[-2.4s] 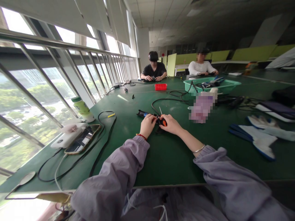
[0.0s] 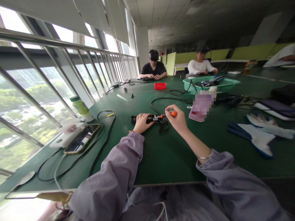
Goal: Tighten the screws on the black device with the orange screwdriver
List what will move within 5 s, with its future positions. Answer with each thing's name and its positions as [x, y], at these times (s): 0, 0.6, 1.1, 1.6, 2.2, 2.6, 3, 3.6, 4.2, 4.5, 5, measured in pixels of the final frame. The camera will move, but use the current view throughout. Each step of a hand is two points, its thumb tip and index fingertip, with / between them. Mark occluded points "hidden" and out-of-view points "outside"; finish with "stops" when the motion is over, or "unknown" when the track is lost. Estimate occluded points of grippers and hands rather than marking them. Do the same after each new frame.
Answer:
right hand: [166, 112]/[167, 112] [165, 114]/[168, 105] [163, 114]/[165, 109] [164, 114]/[165, 111] [162, 116]/[168, 105] [163, 116]/[168, 104] [163, 117]/[167, 104] [161, 116]/[165, 109] stops

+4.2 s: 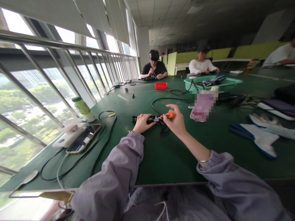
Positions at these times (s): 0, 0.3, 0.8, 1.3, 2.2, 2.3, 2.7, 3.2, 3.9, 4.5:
orange-handled screwdriver: [166, 116] [167, 117] [168, 117] [166, 115] [167, 119] [166, 116] [167, 118] [166, 118] [165, 110] [166, 119]
right hand: [164, 116]/[166, 108] [164, 114]/[165, 110] [165, 114]/[167, 109] [164, 116]/[167, 106] [164, 116]/[163, 113] [164, 117]/[165, 108] [164, 115]/[165, 111] [163, 116]/[163, 113] [163, 117]/[170, 103] [162, 116]/[168, 105]

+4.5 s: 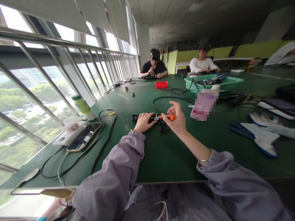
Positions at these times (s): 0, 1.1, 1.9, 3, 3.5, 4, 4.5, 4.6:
right hand: [163, 115]/[169, 104] [164, 113]/[166, 112] [165, 114]/[167, 110] [165, 114]/[170, 105] [165, 114]/[167, 109] [165, 115]/[169, 104] [164, 115]/[170, 104] [165, 113]/[168, 108]

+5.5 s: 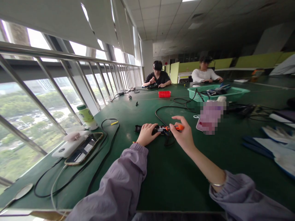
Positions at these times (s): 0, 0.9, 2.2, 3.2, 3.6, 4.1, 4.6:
right hand: [171, 126]/[172, 120] [171, 126]/[177, 114] [176, 125]/[177, 129] [175, 125]/[177, 116] [175, 123]/[176, 119] [174, 125]/[177, 115] [174, 124]/[175, 120]

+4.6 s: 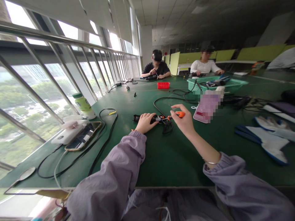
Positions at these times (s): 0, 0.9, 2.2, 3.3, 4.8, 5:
right hand: [172, 113]/[172, 109] [170, 116]/[172, 107] [170, 116]/[171, 108] [170, 115]/[176, 103] [170, 113]/[171, 112] [170, 117]/[171, 106]

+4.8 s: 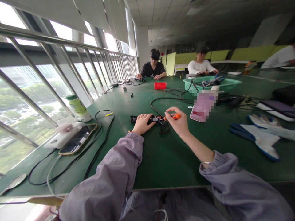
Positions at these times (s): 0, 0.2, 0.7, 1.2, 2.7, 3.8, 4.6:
orange-handled screwdriver: [171, 117] [167, 112] [169, 115] [167, 113] [170, 118] hidden [174, 115]
black corded device: [147, 120] [146, 120] [146, 120] [147, 119] [147, 120] [145, 119] [113, 114]
left hand: [156, 122]/[154, 115] [155, 122]/[154, 115] [156, 122]/[154, 115] [155, 122]/[153, 115] [157, 122]/[154, 116] [150, 122]/[147, 118] [116, 115]/[113, 113]
right hand: [166, 114]/[167, 113] [166, 117]/[167, 106] [167, 116]/[170, 106] [166, 116]/[170, 104] [166, 115]/[166, 113] unknown

